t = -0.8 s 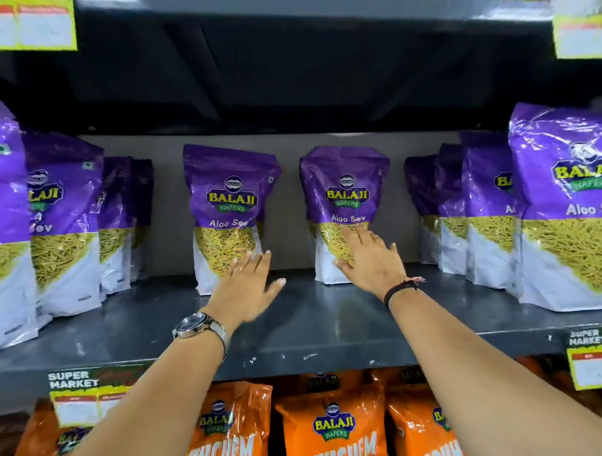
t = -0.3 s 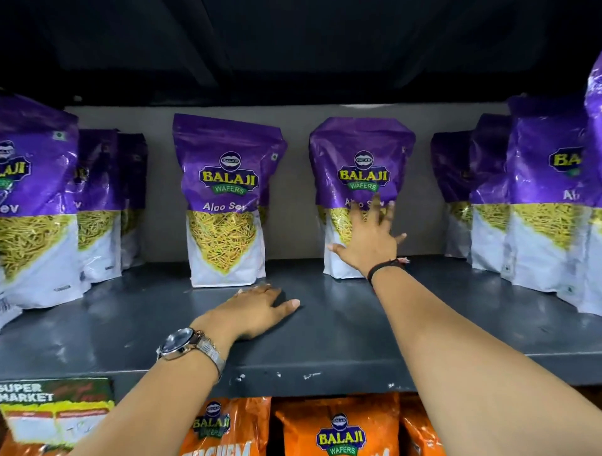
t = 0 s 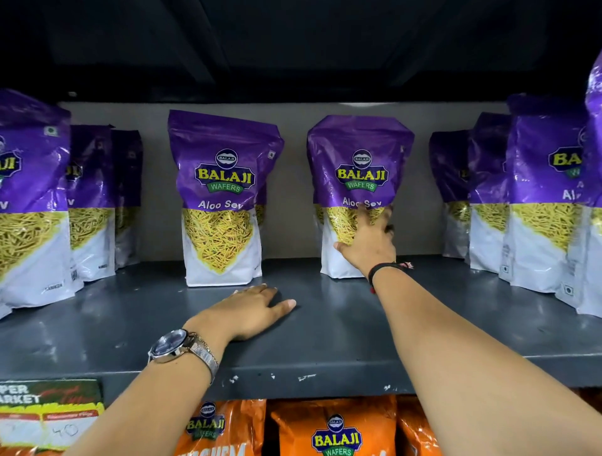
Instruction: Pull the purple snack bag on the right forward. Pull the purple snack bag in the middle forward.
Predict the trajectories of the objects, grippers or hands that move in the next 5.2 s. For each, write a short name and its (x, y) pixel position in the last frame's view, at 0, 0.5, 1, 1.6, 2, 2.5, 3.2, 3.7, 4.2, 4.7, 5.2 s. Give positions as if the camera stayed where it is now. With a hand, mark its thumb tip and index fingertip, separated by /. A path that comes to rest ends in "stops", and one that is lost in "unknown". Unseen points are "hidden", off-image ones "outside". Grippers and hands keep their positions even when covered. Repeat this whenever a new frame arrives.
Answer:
purple Balaji Aloo Sev bag: (359, 195) (363, 194) (373, 195) (386, 195) (397, 196) (411, 195) (420, 197) stops
left hand: (295, 302)/(279, 285) (294, 302)/(278, 285) (294, 302)/(278, 286) (295, 303)/(278, 286) (296, 302)/(279, 286) (296, 302)/(280, 286) (254, 313)/(241, 295) (125, 312)/(127, 296) stops
right hand: (336, 242)/(362, 202) (338, 243)/(365, 204) (346, 251)/(375, 203) (354, 261)/(390, 204) (362, 269)/(404, 203) (370, 278)/(417, 201) (262, 256)/(291, 192) (173, 236)/(217, 187) (191, 246)/(219, 197) (186, 248)/(219, 202) (182, 252)/(212, 202)

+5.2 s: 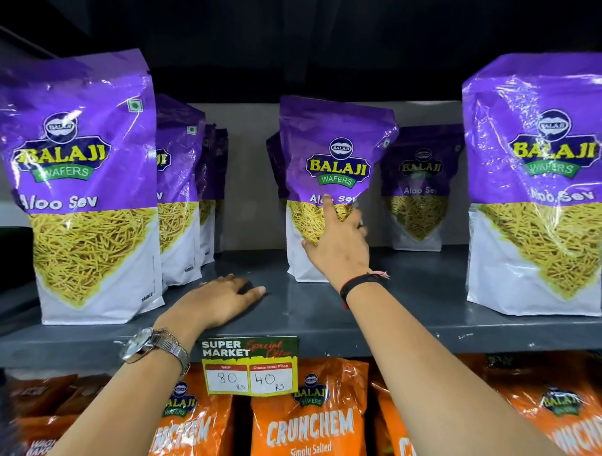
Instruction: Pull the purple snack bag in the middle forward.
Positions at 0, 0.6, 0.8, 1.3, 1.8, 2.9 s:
purple Balaji Aloo Sev bag: (334, 190) (337, 190) (339, 190) (349, 190) (363, 191) (355, 191)
right hand: (305, 237)/(328, 192) (308, 242)/(330, 191) (307, 245)/(332, 191) (311, 253)/(340, 189) (314, 261)/(350, 187) (306, 279)/(333, 213)

